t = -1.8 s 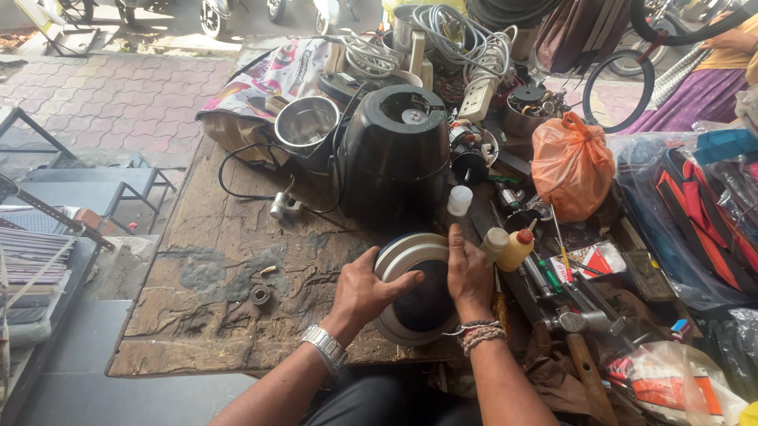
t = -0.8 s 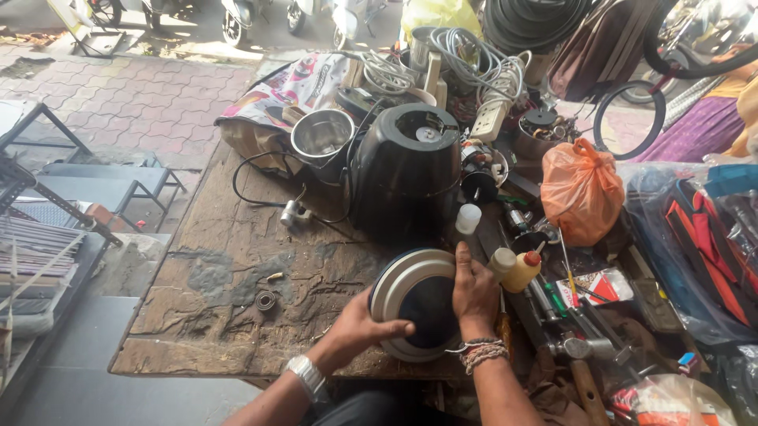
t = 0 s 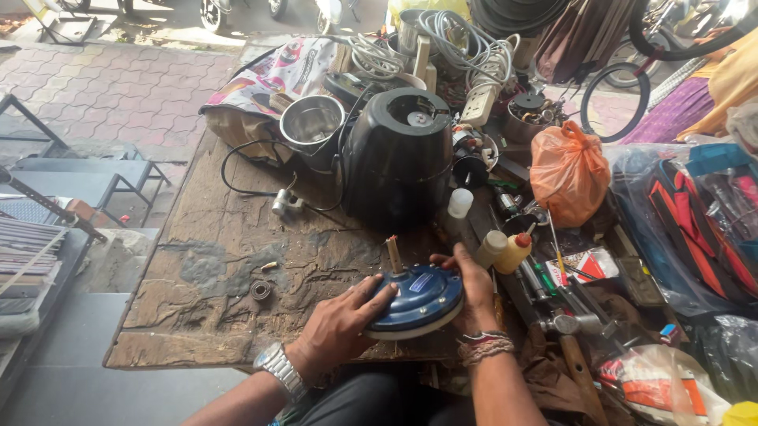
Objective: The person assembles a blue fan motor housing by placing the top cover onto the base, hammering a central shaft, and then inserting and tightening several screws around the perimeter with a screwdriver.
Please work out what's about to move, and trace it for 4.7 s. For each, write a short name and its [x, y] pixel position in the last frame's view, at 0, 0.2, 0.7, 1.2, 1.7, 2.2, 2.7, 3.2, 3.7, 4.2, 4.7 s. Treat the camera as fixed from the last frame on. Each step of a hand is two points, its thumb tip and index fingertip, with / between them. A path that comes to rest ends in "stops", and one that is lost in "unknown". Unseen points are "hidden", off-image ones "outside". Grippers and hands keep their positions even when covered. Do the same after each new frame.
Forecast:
blue fan motor housing: [411, 302] [406, 314] [397, 324] [402, 321] [400, 297] stops
left hand: [382, 335]/[392, 281] [376, 344]/[395, 299] [359, 385]/[392, 330] [354, 319]/[353, 307] [352, 292]/[349, 274] [342, 301]/[339, 283] [305, 305]/[304, 298] [325, 315]/[320, 313] [321, 316]/[323, 310] [335, 302]/[339, 305] [364, 325]/[364, 327]
right hand: [462, 248]/[452, 265] [444, 263]/[431, 272] [437, 288]/[442, 278] [451, 320]/[462, 309] [445, 296]/[454, 286] stops

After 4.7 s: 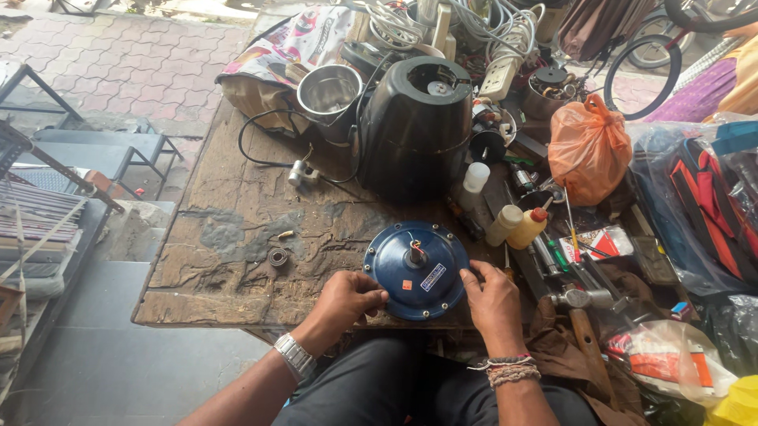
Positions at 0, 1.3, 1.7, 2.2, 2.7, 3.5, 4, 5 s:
blue fan motor housing: [416, 271] [414, 269] [412, 264] [414, 263] [411, 264] [411, 267] [410, 265] [418, 253]
small metal screw: hidden hidden hidden [418, 304] [457, 279] [458, 269] hidden hidden
left hand: [384, 295]/[383, 298] [387, 305]/[384, 302] [409, 308]/[406, 304] [372, 237]/[368, 233] [374, 240]/[369, 233] [373, 243]/[371, 238] [372, 241]/[372, 236] [395, 212]/[399, 201]
right hand: [462, 269]/[473, 261] [461, 266]/[470, 261] [460, 264]/[471, 258] [457, 270]/[466, 259] [452, 287]/[462, 272] [458, 271]/[459, 264] [471, 278]/[473, 271] [461, 265]/[465, 251]

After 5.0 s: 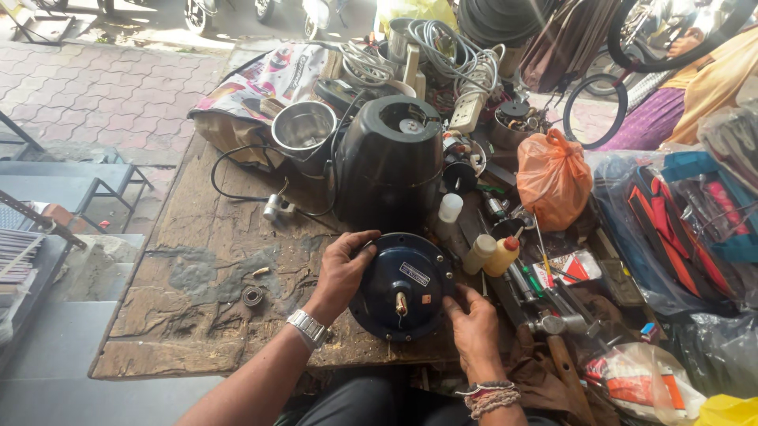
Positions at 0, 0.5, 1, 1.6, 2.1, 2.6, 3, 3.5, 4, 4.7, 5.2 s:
blue fan motor housing: [400, 286] [401, 288] [398, 289] [394, 292] [403, 289] [397, 302] [400, 280] [413, 316] [412, 325] [405, 333] [405, 333]
left hand: [375, 247]/[380, 235] [371, 250]/[374, 232] [378, 246]/[374, 237] [380, 247]/[369, 243] [383, 268]/[375, 252] [383, 305]/[370, 277] [385, 259]/[374, 245] [392, 261]/[388, 269] [369, 288]/[381, 282] [375, 284]/[369, 299] [364, 291]/[373, 279]
right hand: [443, 297]/[448, 282] [446, 294]/[448, 284] [444, 298]/[442, 282] [437, 303]/[438, 279] [450, 296]/[453, 269] [433, 310]/[438, 287] [433, 291]/[441, 267] [464, 293]/[446, 296] [472, 299]/[450, 294] [470, 299]/[440, 295] [468, 301]/[441, 299]

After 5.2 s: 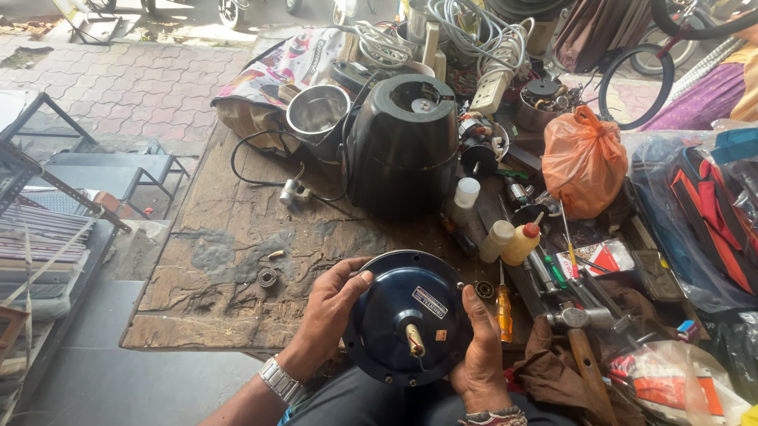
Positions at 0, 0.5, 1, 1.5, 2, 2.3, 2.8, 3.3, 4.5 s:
blue fan motor housing: [406, 317] [411, 313] [425, 297] [414, 297] [416, 297] [418, 297] [416, 284] [419, 280] [419, 267]
left hand: [366, 274]/[376, 264] [369, 269]/[366, 233] [373, 262]/[386, 268] [364, 262]/[374, 247] [365, 269]/[363, 225] [370, 272]/[376, 231] [381, 234]/[397, 221] [412, 209]/[414, 213] [403, 225]/[402, 211]
right hand: [471, 287]/[446, 286] [468, 290]/[447, 285] [484, 286]/[463, 280] [473, 285]/[448, 281] [468, 290]/[450, 285] [468, 291]/[450, 288] [447, 298]/[448, 282] [415, 320]/[451, 287] [461, 263]/[468, 246]

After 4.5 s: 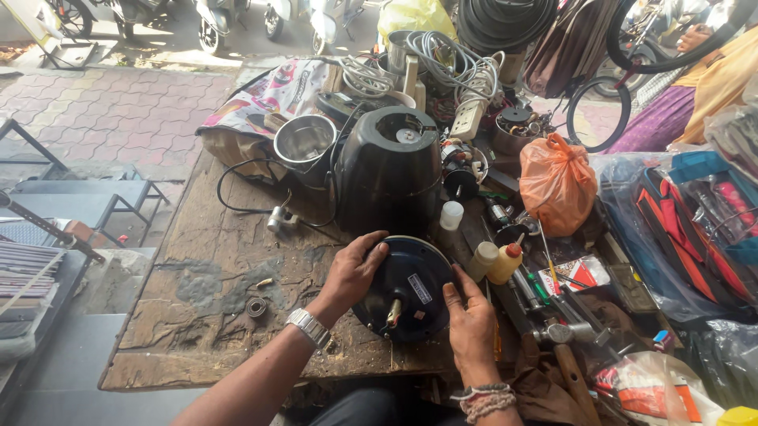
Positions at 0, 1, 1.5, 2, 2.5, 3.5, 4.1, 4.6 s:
blue fan motor housing: [404, 288] [404, 292] [412, 314] [391, 331] [397, 335] [391, 342] [395, 350] [392, 357]
ball-peen hammer with wooden handle: [570, 372] [570, 372] [570, 372] [560, 355] [567, 349] [473, 319] [475, 311] [461, 331]
left hand: [386, 247]/[385, 233] [380, 251]/[390, 237] [398, 266]/[391, 264] [385, 333]/[385, 290] [389, 337]/[395, 296] [376, 343]/[383, 303] [378, 359]/[385, 317] [377, 364]/[383, 321]
right hand: [445, 283]/[451, 265] [444, 281]/[450, 277] [434, 335]/[449, 319] [505, 330]/[526, 317] [556, 350]/[573, 329] [454, 311]/[457, 297] [454, 313]/[459, 295] [448, 331]/[451, 308]

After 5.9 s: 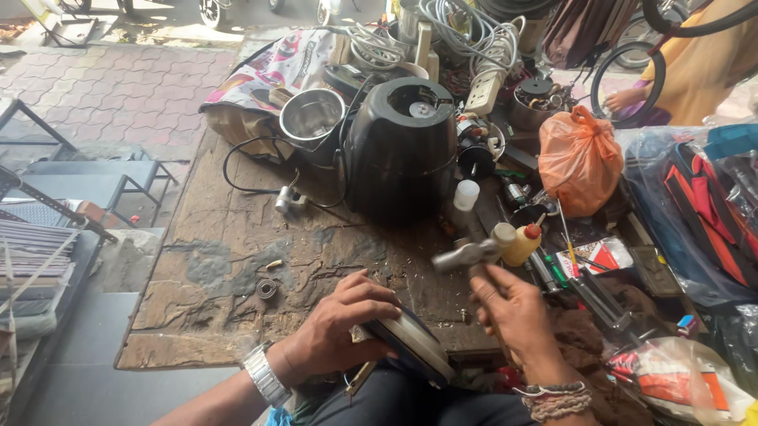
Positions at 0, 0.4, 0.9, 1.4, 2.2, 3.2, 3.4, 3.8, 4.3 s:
blue fan motor housing: [406, 343] [408, 345] [398, 342] [394, 348] [396, 301] [398, 302] [398, 300] [394, 300] [387, 300]
ball-peen hammer with wooden handle: [489, 290] [496, 284] [457, 309] [455, 306] [640, 363] [633, 379] stops
left hand: [389, 356]/[395, 313] [388, 358]/[394, 316] [382, 360]/[388, 318] [375, 372]/[381, 330] [387, 289]/[381, 257] [395, 248]/[391, 251] [373, 258]/[363, 264] [362, 262]/[363, 253] [355, 259]/[356, 251]
right hand: [469, 287]/[471, 270] [477, 280]/[479, 267] [455, 293]/[455, 276] [444, 305]/[444, 282] [620, 357]/[636, 342] [441, 278]/[452, 274] [441, 280]/[451, 277] [471, 284]/[475, 282] [454, 309]/[455, 300]

